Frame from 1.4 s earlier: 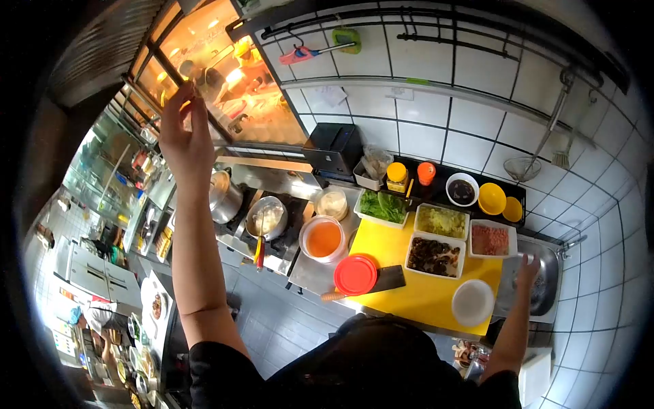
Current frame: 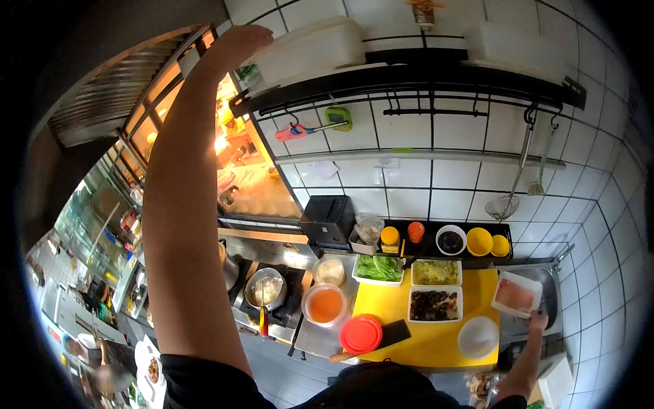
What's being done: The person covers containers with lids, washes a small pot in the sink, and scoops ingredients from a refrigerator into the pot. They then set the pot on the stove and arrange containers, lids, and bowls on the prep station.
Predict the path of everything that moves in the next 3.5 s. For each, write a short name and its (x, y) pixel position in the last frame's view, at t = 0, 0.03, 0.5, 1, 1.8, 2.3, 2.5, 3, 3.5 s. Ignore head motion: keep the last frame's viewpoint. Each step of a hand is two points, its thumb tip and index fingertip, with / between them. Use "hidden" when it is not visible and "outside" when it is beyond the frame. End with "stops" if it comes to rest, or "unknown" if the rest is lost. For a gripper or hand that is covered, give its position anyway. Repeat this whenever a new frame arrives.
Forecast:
white rectangular container of pink meat: (516, 294) (519, 297) (543, 325) (447, 360) (415, 353) (415, 355) (414, 357) (514, 367) hidden
white rectangular plastic lid: (301, 37) (301, 37) (310, 42) (367, 189) (416, 351) (418, 353) (417, 356) (509, 365) hidden
left hand: (268, 39)/(272, 34) (270, 39)/(274, 35) (283, 34)/(282, 25) (255, 31)/(227, 36) (392, 372)/(402, 364) (390, 361)/(388, 344) (390, 365)/(387, 356) (476, 372)/(479, 358) (471, 337)/(476, 323)
right hand: (534, 310)/(534, 311) (537, 313)/(537, 314) (553, 354)/(552, 354) (476, 375)/(480, 379) (443, 362)/(442, 363) (444, 366)/(444, 365) (443, 366)/(442, 367) (529, 381)/(529, 380) (570, 400)/(572, 399)

